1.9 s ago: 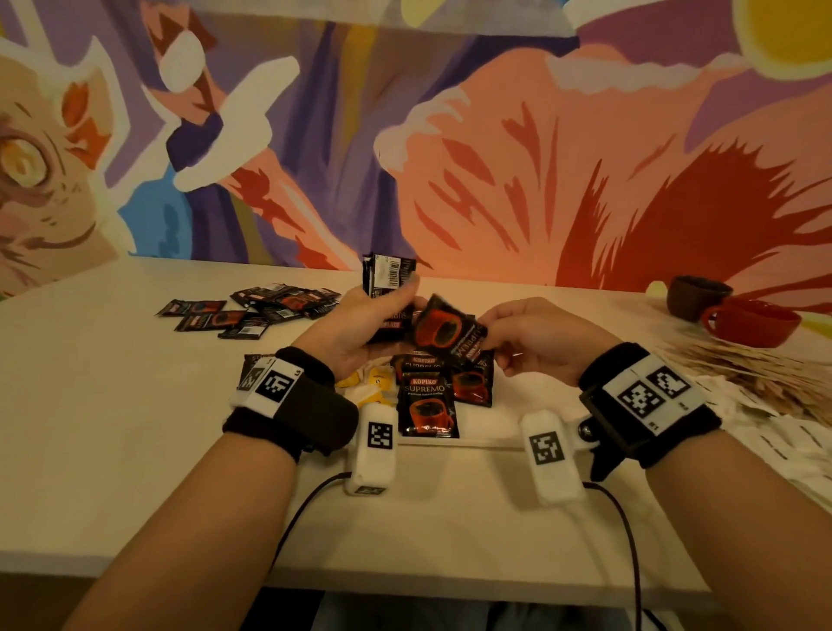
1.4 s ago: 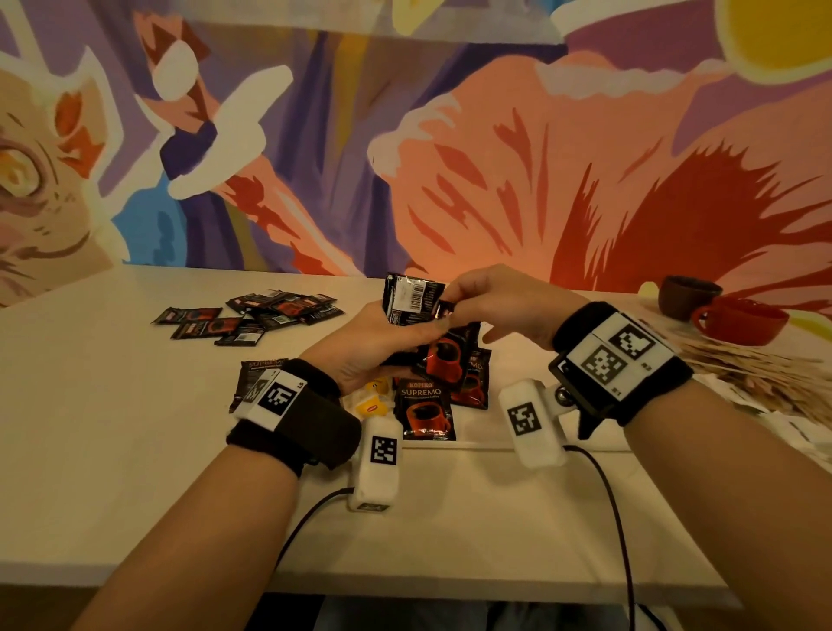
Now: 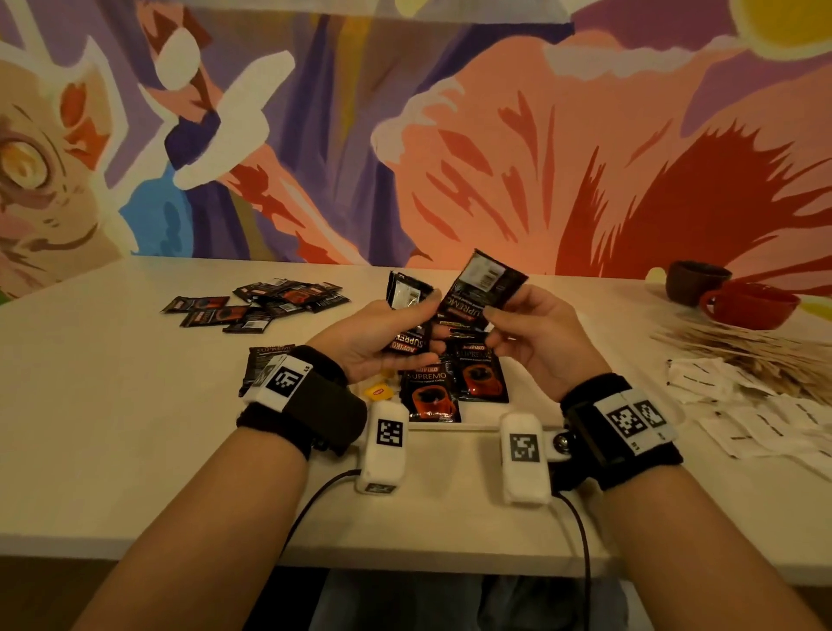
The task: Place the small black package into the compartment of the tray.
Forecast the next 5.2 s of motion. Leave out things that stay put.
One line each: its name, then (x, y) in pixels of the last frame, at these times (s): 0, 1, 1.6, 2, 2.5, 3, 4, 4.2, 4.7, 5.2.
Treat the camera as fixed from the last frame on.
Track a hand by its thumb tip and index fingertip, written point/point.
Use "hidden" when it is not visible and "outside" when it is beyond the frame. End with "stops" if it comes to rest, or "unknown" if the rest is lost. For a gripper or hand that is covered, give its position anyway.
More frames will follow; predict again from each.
small stack of black coffee sachets: (410, 312) (411, 304) (420, 293) (392, 283) (417, 293) (448, 341) (422, 301) (416, 312) (404, 291) (440, 331)
black coffee sachet: (480, 291) (492, 388) (495, 390) (495, 390) (495, 390) (495, 390) hidden hidden hidden hidden
black coffee sachet: hidden hidden (450, 330) (459, 312) (474, 321) (515, 325) (489, 393) stops
black coffee sachet: hidden hidden hidden hidden hidden hidden (454, 335) (479, 320) (461, 313) (495, 331)
left hand: (441, 295)/(450, 312) (422, 297)/(440, 296) (455, 322)/(458, 310) (437, 306)/(428, 281) (455, 327)/(460, 315) (478, 338)/(485, 352) (457, 320)/(462, 319) (441, 283)/(461, 307) (448, 323)/(437, 290) (471, 330)/(487, 345)
right hand: (485, 316)/(494, 304) (496, 370)/(492, 343) (483, 307)/(470, 303) (484, 334)/(469, 329) (480, 337)/(480, 306) (522, 326)/(522, 325) (485, 325)/(479, 303) (506, 310)/(501, 288) (496, 321)/(487, 298) (515, 320)/(510, 308)

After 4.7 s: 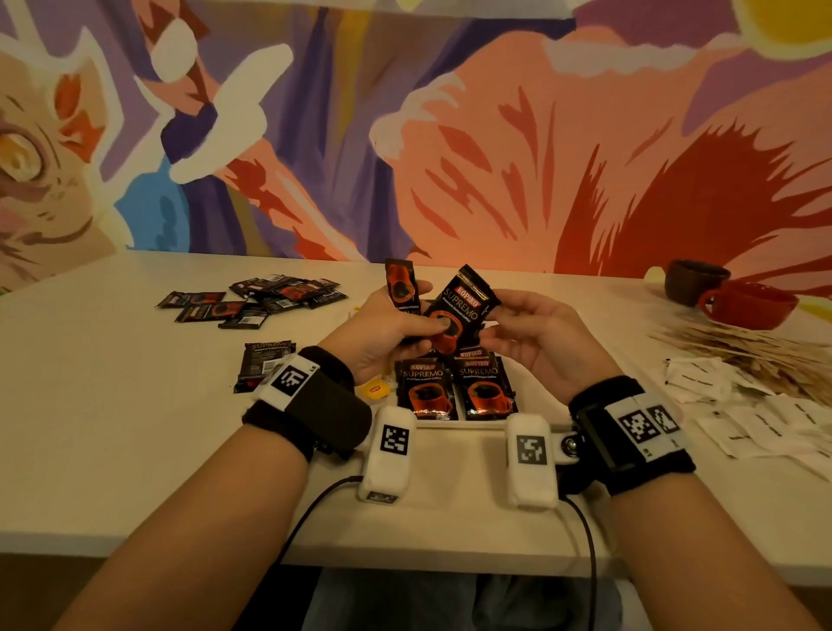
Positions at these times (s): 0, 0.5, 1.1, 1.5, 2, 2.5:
small stack of black coffee sachets: (402, 288) (438, 328) (398, 301) (415, 307) (466, 309) (505, 339)
black coffee sachet: (459, 310) (493, 329) (485, 393) stops
left hand: (445, 320)/(435, 287) (468, 327)/(485, 342) (380, 250)/(439, 298) (405, 258)/(460, 303) (434, 300)/(436, 280) (440, 286)/(470, 333)
right hand: (495, 319)/(486, 295) (514, 317)/(509, 306) (503, 338)/(494, 312) (490, 318)/(476, 302) (475, 335)/(484, 279) (503, 336)/(498, 326)

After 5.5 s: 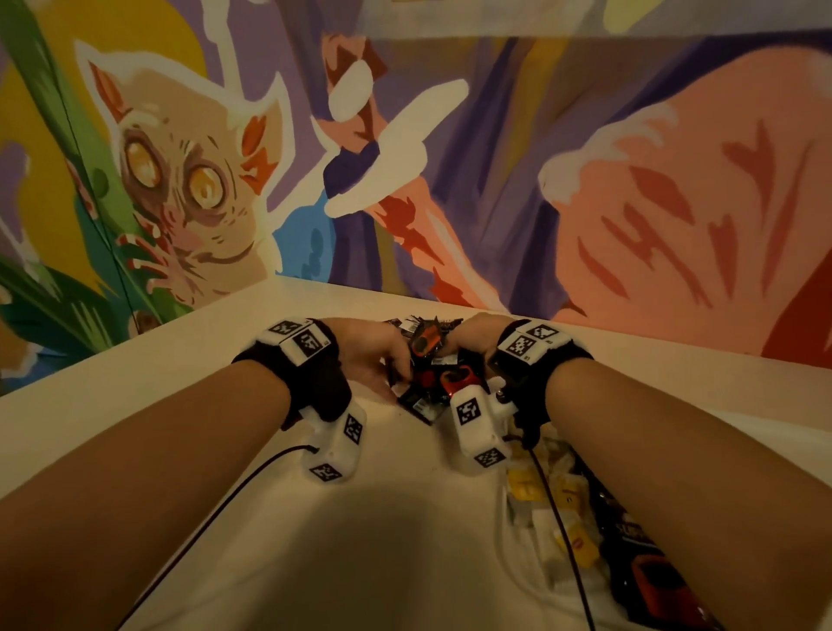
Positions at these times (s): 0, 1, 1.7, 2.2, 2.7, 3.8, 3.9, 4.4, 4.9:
large bunch of black coffee sachets: (429, 368) (708, 441) (707, 454) (716, 462) (662, 420) (656, 407) (663, 407) (668, 407) (674, 411)
left hand: (406, 378)/(424, 376) (685, 366)/(717, 381) (664, 442)/(688, 421) (664, 454)/(672, 427) (663, 425)/(649, 386) (625, 396)/(617, 366) (627, 379)/(629, 358) (590, 372)/(583, 354) (606, 386)/(589, 357)
right hand: (430, 355)/(440, 348) (655, 397)/(638, 368) (700, 417)/(740, 393) (768, 427)/(778, 392) (666, 439)/(655, 412) (672, 422)/(665, 383) (677, 422)/(677, 385) (735, 411)/(741, 391) (738, 412)/(745, 388)

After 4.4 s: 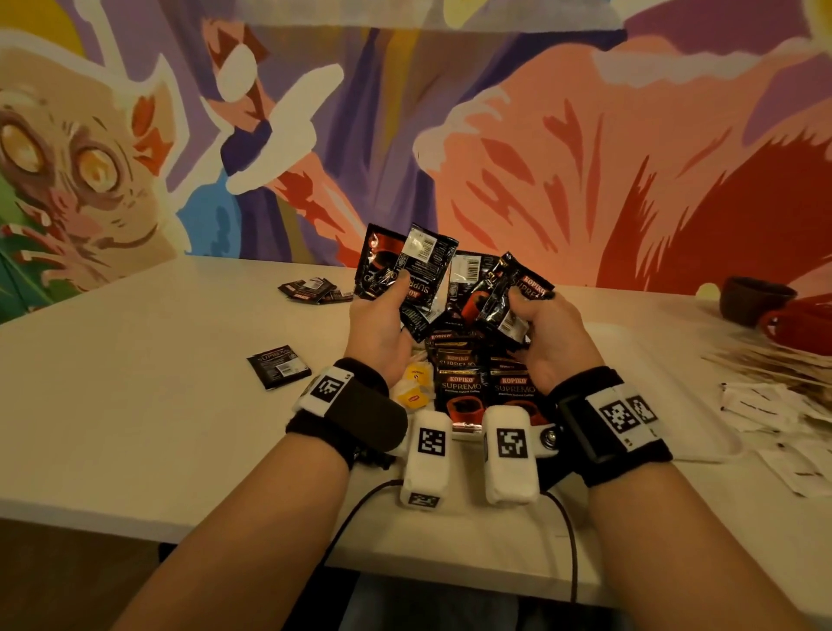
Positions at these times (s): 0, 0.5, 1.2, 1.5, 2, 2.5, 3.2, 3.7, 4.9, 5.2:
large bunch of black coffee sachets: (449, 286) (447, 285) (448, 289) (444, 297) (470, 294) (459, 318) (452, 300) (433, 300) (433, 291) (435, 291)
left hand: (413, 277)/(414, 269) (425, 286)/(420, 272) (413, 275)/(415, 267) (432, 275)/(434, 274) (423, 280)/(410, 262) (444, 305)/(457, 288) (417, 266)/(436, 263) (427, 263)/(465, 271) (428, 263)/(469, 269) (408, 250)/(466, 269)
right hand: (504, 292)/(507, 279) (496, 287)/(496, 269) (494, 293)/(491, 263) (460, 315)/(457, 290) (492, 295)/(489, 266) (474, 314)/(465, 293) (460, 302)/(440, 285) (437, 281)/(446, 255) (426, 342)/(414, 223) (433, 345)/(419, 216)

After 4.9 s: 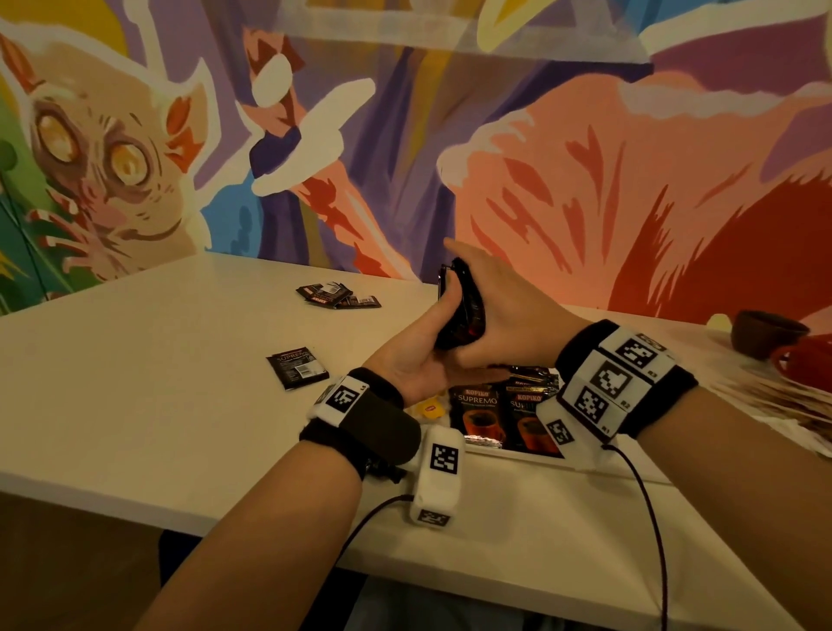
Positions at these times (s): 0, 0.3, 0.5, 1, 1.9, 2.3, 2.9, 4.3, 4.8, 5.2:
large bunch of black coffee sachets: (459, 304) (460, 304) (452, 320) (458, 305) (471, 329) (461, 322) (473, 360) (471, 329) (494, 376) (476, 315)
black coffee sachet: hidden hidden hidden hidden (509, 342) (507, 344) (511, 401) (537, 424) hidden hidden
black coffee sachet: hidden hidden hidden hidden hidden hidden hidden (536, 356) (544, 418) (537, 421)
left hand: (458, 277)/(494, 285) (438, 263)/(491, 285) (443, 270)/(483, 278) (464, 302)/(479, 300) (501, 348)/(510, 340) (493, 340)/(485, 323) (478, 408)/(474, 332) (503, 321)/(507, 329) (539, 360)/(527, 381) (502, 334)/(489, 326)
right hand: (448, 353)/(444, 238) (456, 357)/(450, 231) (436, 380)/(435, 241) (443, 327)/(490, 216) (505, 338)/(502, 315) (513, 334)/(511, 317) (520, 381)/(514, 368) (559, 342)/(562, 331) (571, 400)/(574, 389) (565, 374)/(574, 368)

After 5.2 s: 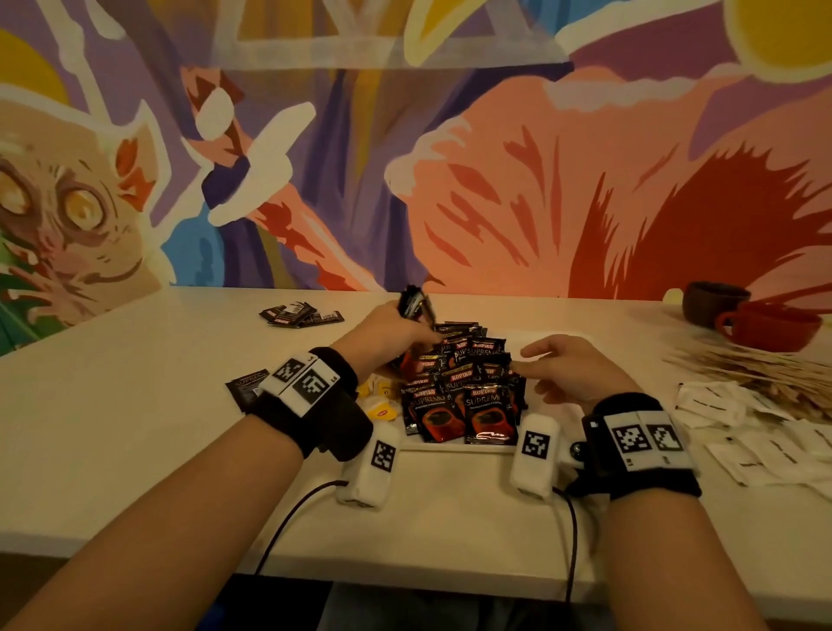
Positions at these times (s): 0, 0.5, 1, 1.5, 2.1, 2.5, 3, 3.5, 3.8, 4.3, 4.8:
large bunch of black coffee sachets: (416, 319) (403, 391) (412, 391) (403, 394) (416, 312) (423, 318) (391, 358) (381, 324) (394, 314) (404, 327) (426, 308)
black coffee sachet: hidden hidden hidden hidden hidden (452, 346) (439, 376) (420, 409) stops
black coffee sachet: hidden hidden hidden hidden hidden hidden hidden hidden hidden (452, 328) (470, 365)
left hand: (442, 334)/(431, 328) (431, 399)/(407, 367) (452, 369)/(417, 363) (431, 402)/(414, 379) (432, 310)/(434, 303) (454, 306)/(462, 319) (422, 314)/(424, 365) (402, 292)/(403, 317) (399, 301)/(424, 305) (431, 297)/(447, 323) (455, 334)/(452, 323)
right hand: (508, 365)/(519, 358) (490, 399)/(493, 400) (483, 390)/(477, 393) (479, 407)/(475, 380) (494, 325)/(489, 325) (472, 337)/(480, 332) (457, 365)/(468, 357) (442, 396)/(440, 374) (460, 341)/(455, 328) (472, 335)/(478, 328) (475, 348)/(472, 316)

